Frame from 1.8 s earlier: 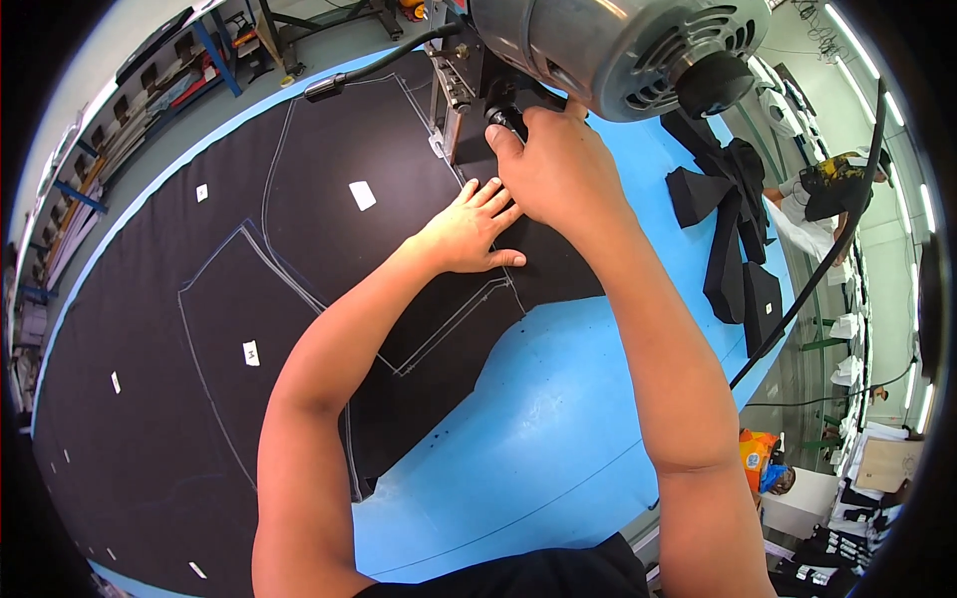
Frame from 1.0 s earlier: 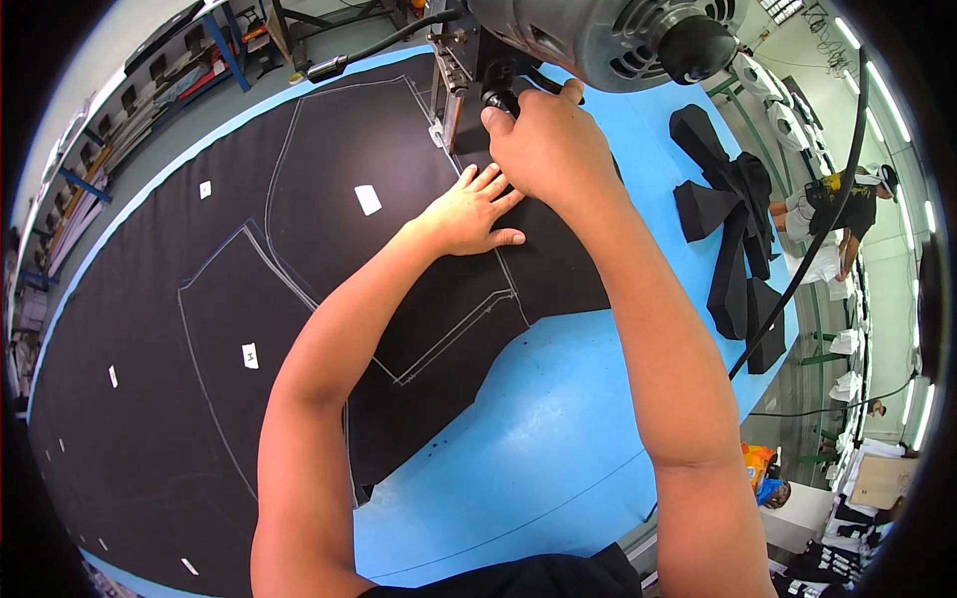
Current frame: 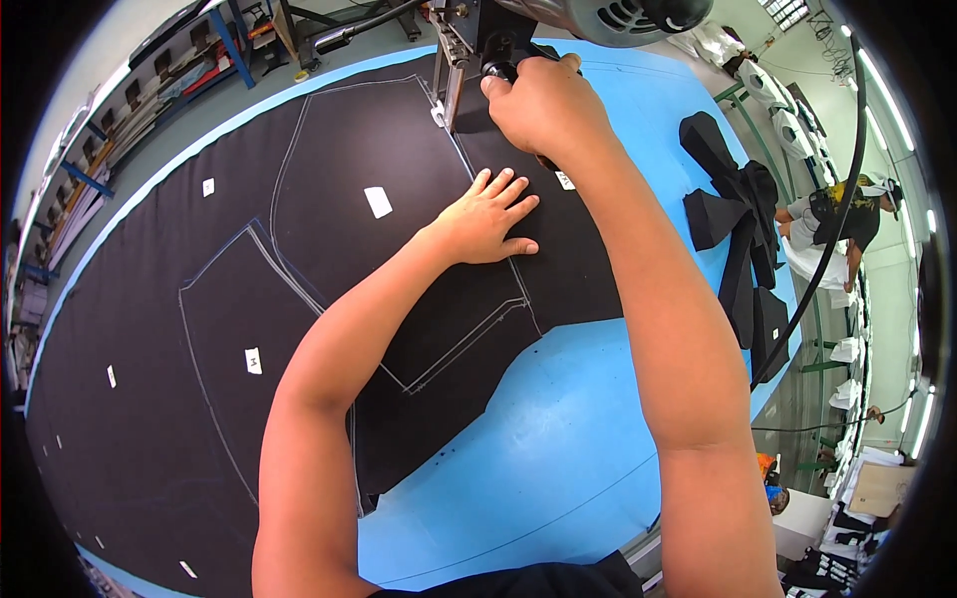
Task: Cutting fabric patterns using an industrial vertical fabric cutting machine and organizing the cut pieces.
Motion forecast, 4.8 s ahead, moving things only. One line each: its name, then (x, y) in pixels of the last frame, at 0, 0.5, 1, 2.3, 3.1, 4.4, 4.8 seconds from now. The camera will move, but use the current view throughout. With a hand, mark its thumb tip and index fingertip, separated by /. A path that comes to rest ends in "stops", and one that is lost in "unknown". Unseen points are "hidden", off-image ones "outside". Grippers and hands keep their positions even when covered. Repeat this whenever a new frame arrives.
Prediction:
grey vertical fabric cutting machine: (520, 18) (509, 11) (500, 4) (477, 2) outside outside outside
left hand: (534, 249)/(533, 195) (534, 249)/(531, 198) (533, 214)/(523, 171) (519, 183)/(505, 141) (516, 185)/(504, 145) stops
right hand: (493, 78)/(533, 87) (483, 72)/(519, 72) (478, 65)/(509, 62) (461, 51)/(495, 44) (458, 49)/(492, 45) (457, 43)/(489, 12) (446, 26)/(482, 33)

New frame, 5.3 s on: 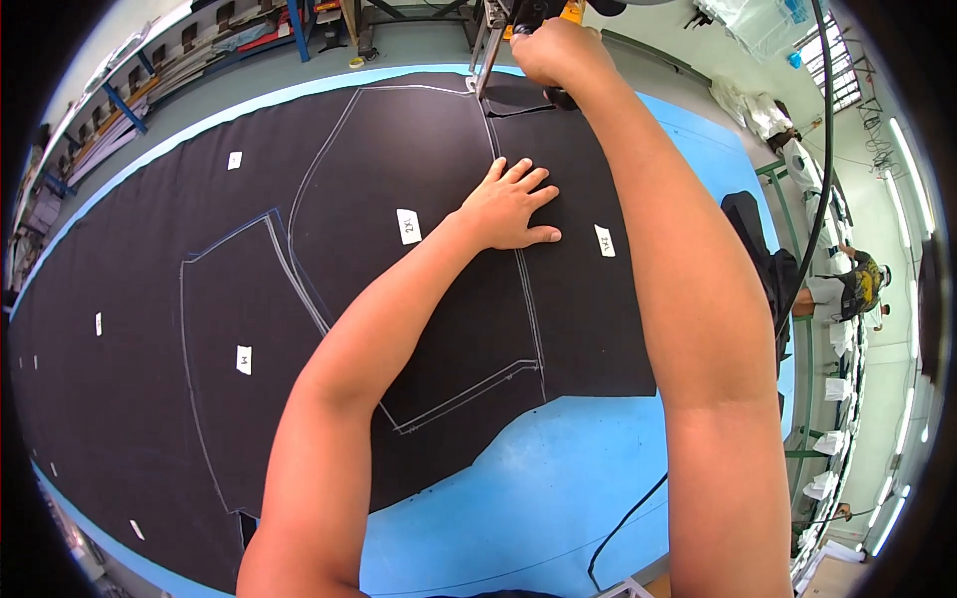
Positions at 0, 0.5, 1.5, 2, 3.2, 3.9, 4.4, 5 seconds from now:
grey vertical fabric cutting machine: (529, 9) (496, 34) (494, 4) outside outside stops
black fabric stack labelled 2XL: (586, 257) (586, 257) (586, 257) (586, 257) (586, 257) (622, 297) (660, 425) (654, 422)
left hand: (559, 231)/(553, 184) (568, 150)/(547, 110) (564, 156)/(544, 115) (564, 202)/(558, 158) (470, 520)/(450, 506) (453, 527)/(435, 512) (494, 515)/(473, 506) (560, 456)/(525, 437)
right hand: (518, 41)/(542, 52) (527, 43)/(536, 39) (495, 24)/(530, 15) (496, 14)/outside (594, 340)/(593, 348) (610, 373)/(604, 386) (627, 528)/(624, 515) (682, 453)/(681, 427)

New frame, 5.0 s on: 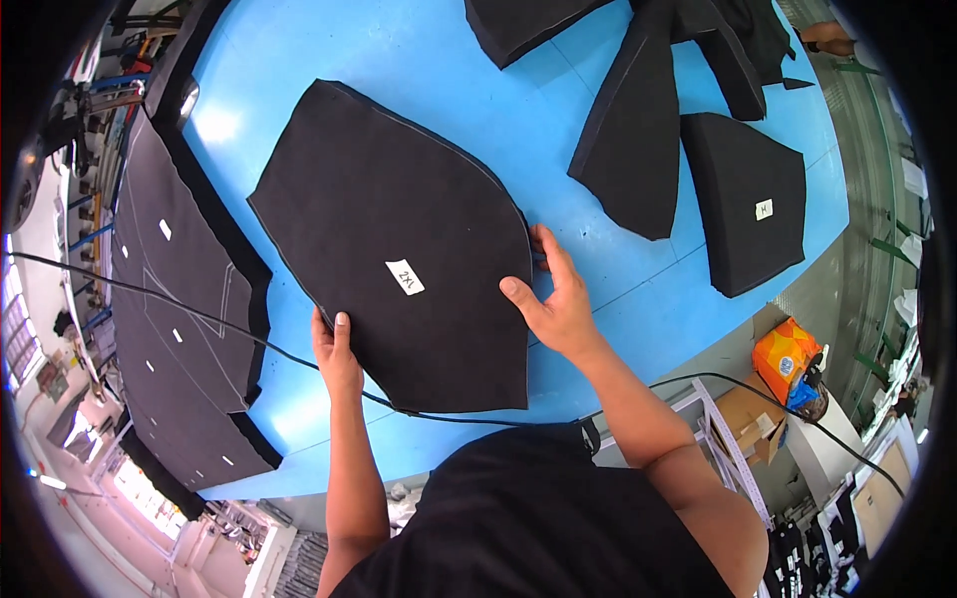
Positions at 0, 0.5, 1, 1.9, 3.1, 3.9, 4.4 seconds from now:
black fabric stack labelled 2XL: (404, 254) (401, 254) (409, 257) (442, 267) (439, 265) (436, 275) (440, 284)
left hand: (341, 310)/(327, 294) (343, 311)/(329, 296) (336, 312)/(324, 295) (473, 236)/(491, 188) (473, 239)/(496, 192) (438, 270)/(468, 215) (438, 279)/(467, 224)
right hand: (504, 283)/(542, 227) (495, 267)/(538, 202) (506, 270)/(544, 220) (483, 308)/(520, 251) (492, 314)/(529, 266) (482, 313)/(513, 263) (497, 235)/(488, 206)

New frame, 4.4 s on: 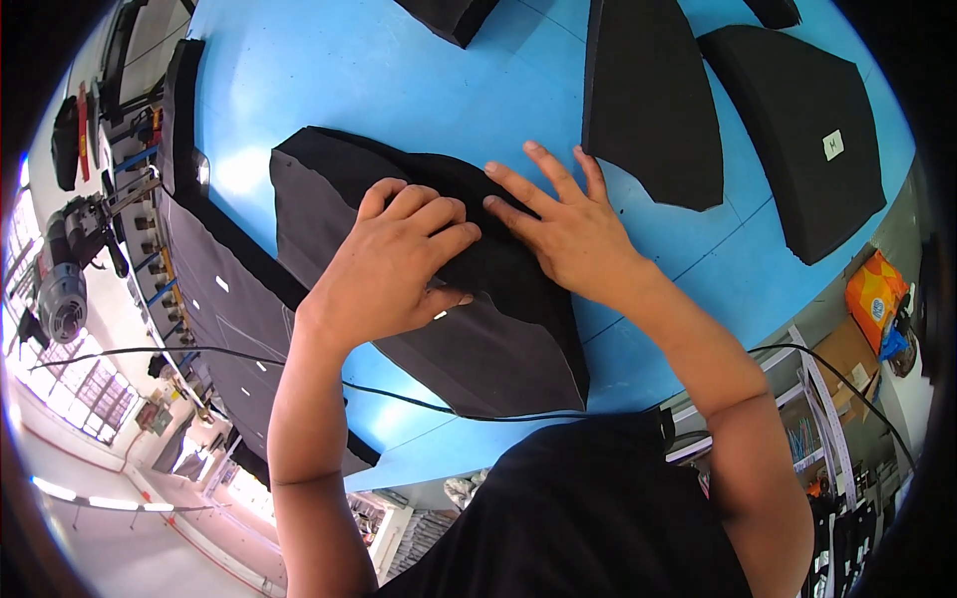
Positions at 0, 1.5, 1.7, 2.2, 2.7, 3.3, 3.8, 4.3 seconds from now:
black fabric stack labelled 2XL: (456, 306) (402, 294) (400, 295) (395, 308) (403, 288) (399, 276) (414, 284) (419, 282)
left hand: (457, 299)/(472, 234) (348, 184)/(344, 180) (355, 190)/(334, 190) (348, 203)/(343, 206) (368, 155)/(357, 151) (316, 89)/(309, 80) (299, 170)/(284, 167) (431, 162)/(446, 144)
right hand: (522, 228)/(503, 198) (404, 277)/(413, 228) (400, 279)/(411, 229) (391, 294)/(404, 241) (405, 263)/(420, 220) (439, 233)/(463, 197) (484, 252)/(513, 204) (497, 281)/(522, 229)

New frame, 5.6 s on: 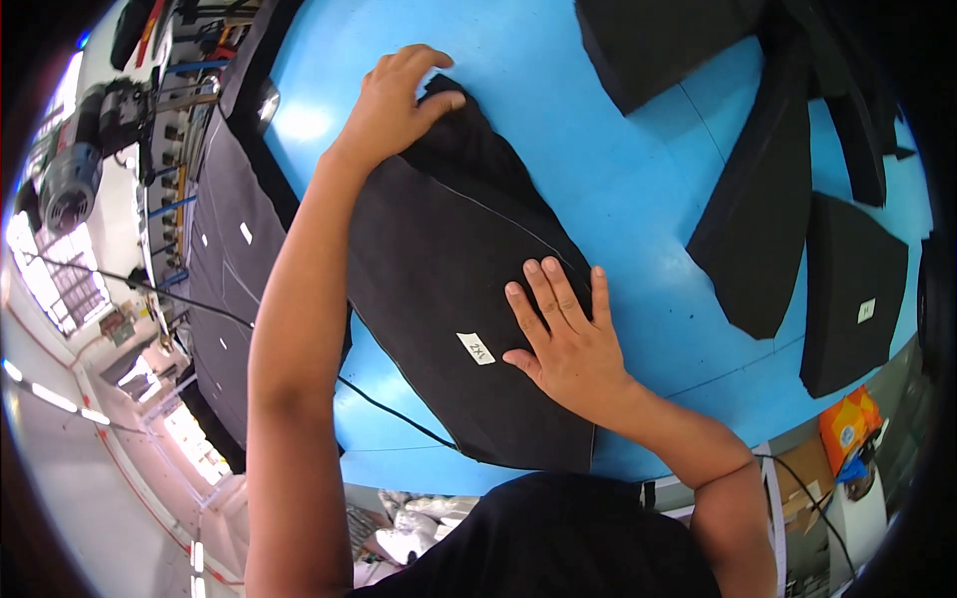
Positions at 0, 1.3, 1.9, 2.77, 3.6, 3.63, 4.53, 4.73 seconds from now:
black fabric stack labelled 2XL: (467, 299) (496, 344) (492, 346) (509, 343) (534, 372) (535, 371) (551, 367) (553, 367)
left hand: (459, 93)/(449, 68) (399, 271)/(384, 284) (429, 254)/(394, 221) (423, 251)/(370, 218) (547, 334)/(569, 273) (546, 336)/(568, 278) (542, 356)/(560, 304) unknown
right hand: (508, 359)/(511, 289) (537, 351)/(540, 288) (478, 220)/(450, 188) (478, 213)/(446, 178) (581, 370)/(624, 317) (581, 370)/(625, 317) (579, 376)/(612, 329) (579, 377)/(613, 333)

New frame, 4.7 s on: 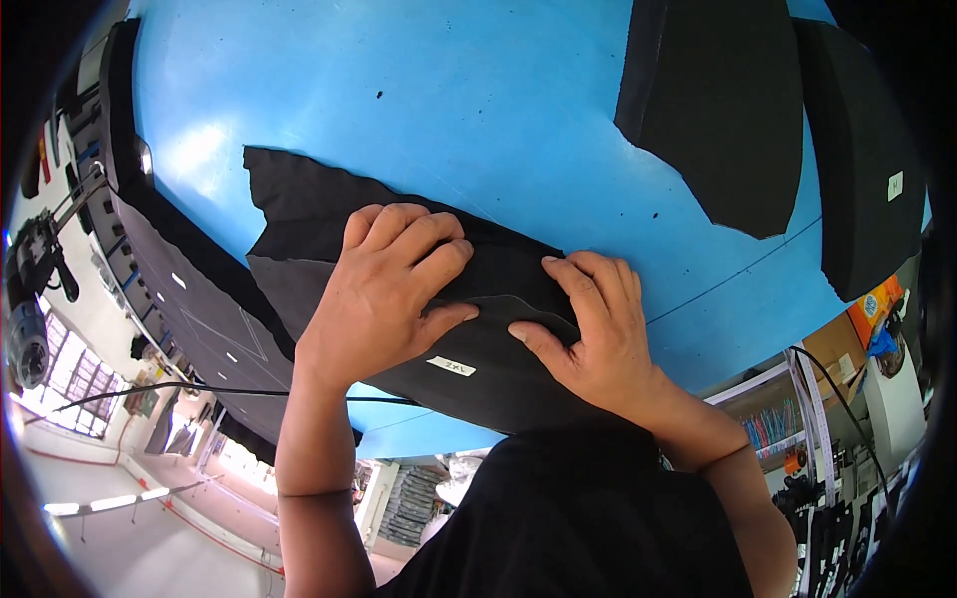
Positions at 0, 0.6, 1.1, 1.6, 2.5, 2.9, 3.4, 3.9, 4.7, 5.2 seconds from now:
black fabric stack labelled 2XL: (476, 332) (487, 335) (490, 338) (481, 339) (478, 334) (457, 347) (436, 350) (447, 355) stops
black power cord: (389, 399) (389, 399) (389, 399) (389, 399) (389, 399) (389, 399) (389, 399) (389, 399) (675, 554) hidden
right hand: (522, 328)/(550, 262) (554, 338)/(586, 289) (554, 335)/(586, 289) unknown

